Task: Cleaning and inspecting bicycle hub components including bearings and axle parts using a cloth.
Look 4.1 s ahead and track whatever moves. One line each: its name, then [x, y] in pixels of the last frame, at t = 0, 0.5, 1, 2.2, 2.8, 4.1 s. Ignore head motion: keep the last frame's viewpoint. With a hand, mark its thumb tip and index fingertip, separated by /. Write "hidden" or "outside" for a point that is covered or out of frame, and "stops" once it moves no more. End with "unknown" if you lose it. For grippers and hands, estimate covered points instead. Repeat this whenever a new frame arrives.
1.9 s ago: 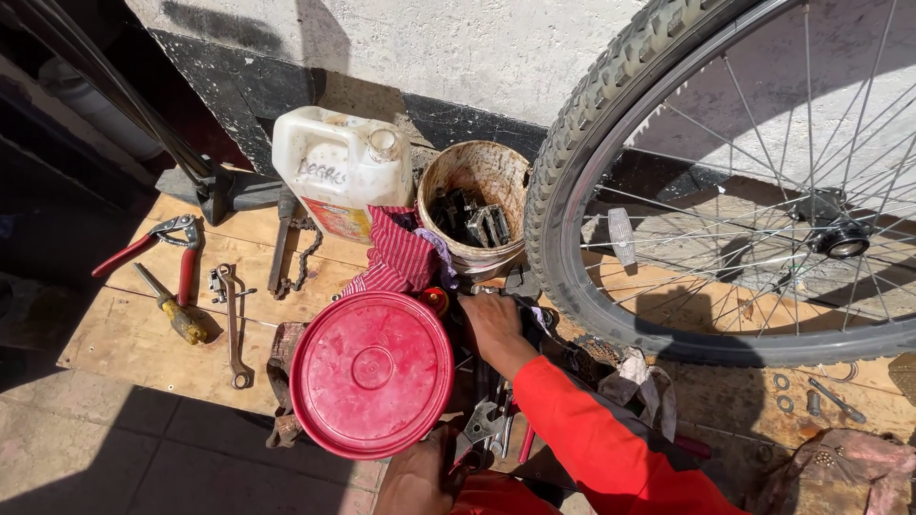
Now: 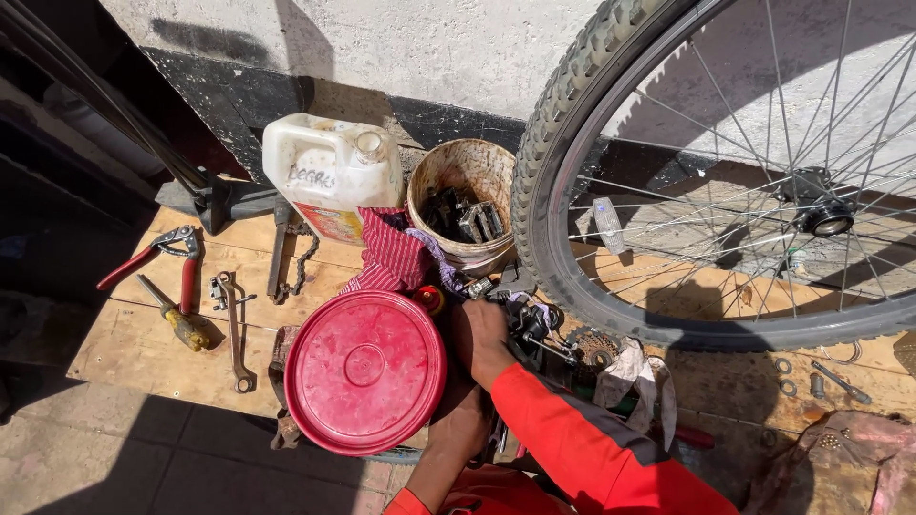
silver open-ended spanner: hidden hidden hidden hidden outside [824, 387]
left hand: [485, 403]/[485, 395] [482, 406]/[486, 384] [486, 408]/[488, 381] [487, 405]/[482, 375] [524, 376]/[515, 364] [652, 469]/[654, 421]
right hand: [478, 321]/[475, 330] [481, 320]/[473, 320] [459, 307]/[459, 323] [466, 320]/[471, 292] outside [811, 389]/[822, 401]

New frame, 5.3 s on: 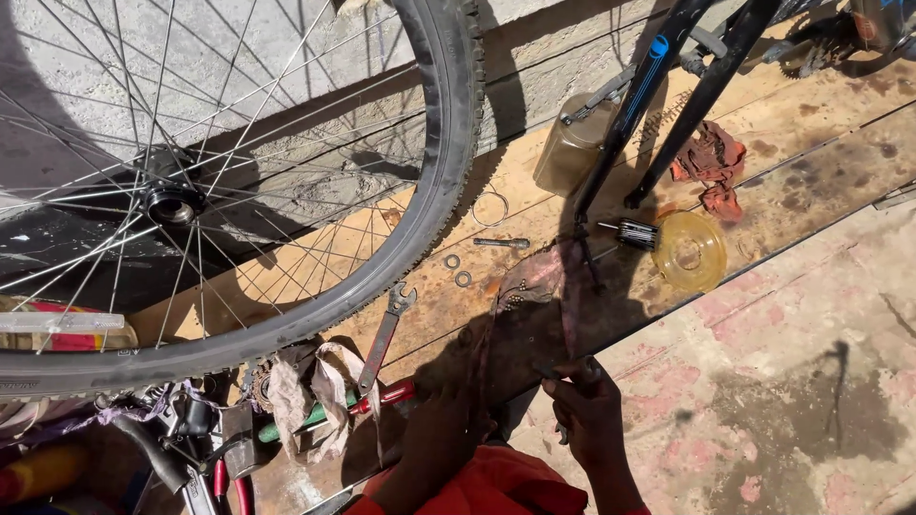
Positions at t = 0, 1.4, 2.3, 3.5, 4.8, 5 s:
silver open-ended spanner: [563, 408] [534, 378] [514, 381] [512, 376] [514, 373] [516, 369]
short metal hub axle piece: [548, 372] [502, 391] hidden hidden hidden hidden
left hand: [487, 421]/[472, 380] [485, 396]/[485, 378] [479, 392]/[478, 384] [476, 379]/[473, 376] stops
right hand: [547, 384]/[558, 375] [509, 400]/[515, 391] [508, 381]/[513, 391] [504, 373]/[519, 395] [495, 374]/[511, 389] [497, 360]/[513, 378]

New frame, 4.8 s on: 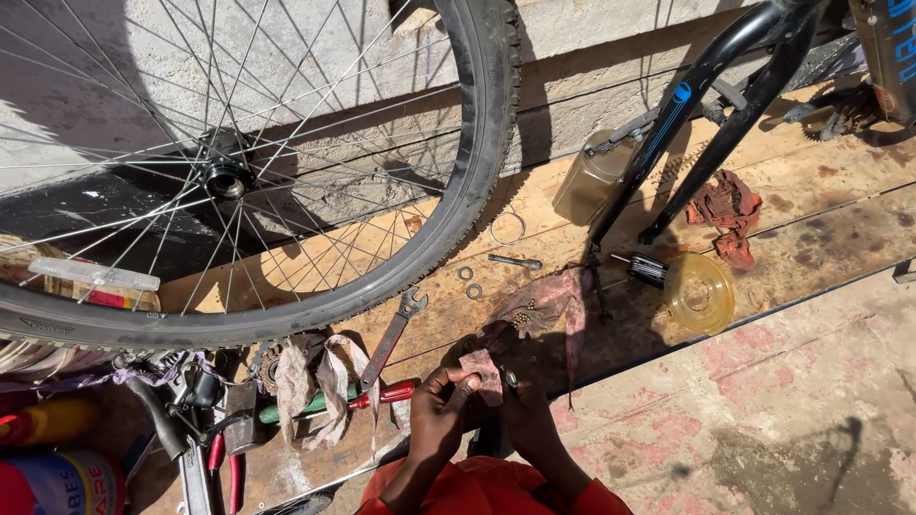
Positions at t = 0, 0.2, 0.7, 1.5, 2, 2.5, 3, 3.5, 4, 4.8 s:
silver open-ended spanner: [511, 383] [513, 381] [501, 378] [514, 379] [559, 385] [566, 399] [564, 391] [505, 396] [510, 390] [503, 397]
short metal hub axle piece: hidden hidden hidden hidden [529, 368] [528, 389] [519, 376] [478, 389] stops
left hand: [475, 379]/[476, 378] [473, 381]/[473, 380] [468, 380]/[471, 377] [470, 383]/[469, 384] [449, 380]/[443, 388] [448, 382]/[453, 383] [453, 386]/[455, 391] [450, 389]/[453, 370] [442, 382]/[441, 363] [464, 394]/[470, 384]
right hand: [492, 382]/[505, 399] [495, 370]/[509, 390] [482, 387]/[480, 374] [503, 382]/[507, 386] [542, 375]/[527, 380] [539, 404]/[533, 388] [528, 394]/[532, 391] [486, 400]/[484, 398] [484, 393]/[502, 404] [489, 396]/[479, 385]

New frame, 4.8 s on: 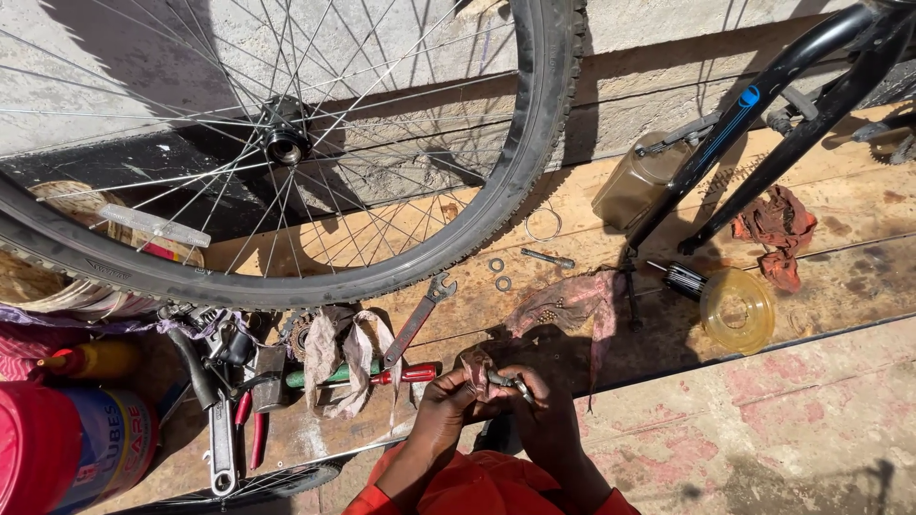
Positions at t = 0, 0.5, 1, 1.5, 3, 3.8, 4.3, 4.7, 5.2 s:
silver open-ended spanner: [524, 391] [514, 384] [510, 379] [521, 380] [619, 428] [627, 470] [638, 453] [607, 432] [588, 430]
short metal hub axle piece: [501, 381] hidden hidden hidden [583, 405] [565, 461] [591, 455] [561, 433] [558, 391]
left hand: [485, 384]/[491, 375] [486, 377]/[488, 362] [491, 398]/[461, 361] [486, 382]/[468, 356] [463, 387]/[462, 373] [535, 430]/[533, 445] [436, 399]/[444, 422] [473, 462]/[475, 392] [489, 441]/[505, 457]
right hand: [510, 387]/[501, 376] [506, 382]/[498, 382] [502, 379]/[502, 386] [502, 373]/[509, 394] [625, 401]/[609, 425] [595, 465]/[564, 468] [624, 454]/[600, 431] [583, 430]/[588, 454] [579, 379]/[576, 412]

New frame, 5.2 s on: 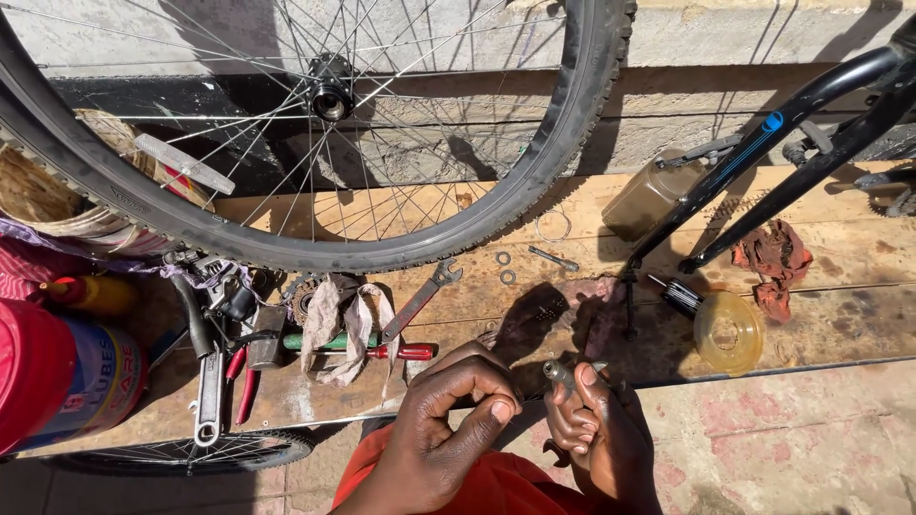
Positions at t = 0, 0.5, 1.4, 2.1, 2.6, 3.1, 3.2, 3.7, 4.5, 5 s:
silver open-ended spanner: [584, 415] [591, 392] [589, 380] [622, 397] [644, 415] [542, 348] [512, 336] [441, 315] stops
short metal hub axle piece: [560, 375] [543, 371] [546, 378] [576, 376] [596, 385] [490, 325] [464, 316] [407, 298] stops
flat cone wrench with reddish handle: [419, 300] [419, 300] [419, 300] [429, 286] [436, 295] [397, 299] [397, 297] [368, 326] [388, 350] [392, 354]
left hand: [508, 393]/[518, 413] [473, 349]/[481, 367] [513, 356]/[517, 372] [403, 312]/[406, 280] [426, 327]/[420, 297] [413, 301]/[415, 306] [411, 300]/[410, 304] [398, 303]/[397, 312] [407, 337]/[413, 290] [420, 343]/[410, 284]
right hand: [581, 366]/[574, 397] [562, 363]/[551, 396] [566, 372]/[570, 399] [583, 390]/[588, 397] [603, 396]/[607, 387] [494, 338]/[492, 321] [467, 326]/[468, 307] [407, 307]/[417, 291] stops

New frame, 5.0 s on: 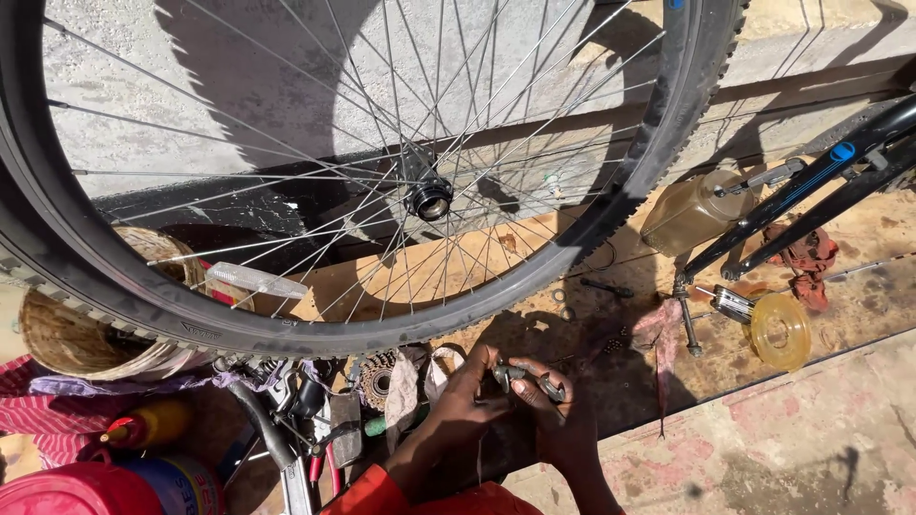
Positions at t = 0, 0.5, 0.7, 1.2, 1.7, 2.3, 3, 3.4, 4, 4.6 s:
silver open-ended spanner: [551, 389] [540, 400] [536, 402] [527, 399] [504, 386] [495, 379] [486, 373] [492, 372] stops
short metal hub axle piece: [510, 373] [498, 384] [496, 385] [491, 377] [488, 372] [482, 368] [476, 362] stops
flat cone wrench with reddish handle: [482, 422] [481, 421] [478, 428] [476, 427] [474, 422] [473, 415] [475, 408] stops
left hand: [509, 406]/[479, 343] [477, 366]/[480, 335] [479, 334]/[496, 381] [466, 331]/[481, 375] [464, 327]/[485, 376] [463, 324]/[482, 366] [466, 340]/[470, 336] [463, 349]/[467, 331] [461, 320]/[475, 360] [455, 315]/[469, 356]
right hand: [518, 381]/[513, 366] [527, 408]/[501, 371] [510, 395]/[496, 370] [522, 410]/[507, 399] [503, 397]/[493, 362] [497, 388]/[491, 353] [491, 394]/[489, 345] [481, 396]/[493, 372] [484, 398]/[469, 384] [481, 381]/[487, 394]

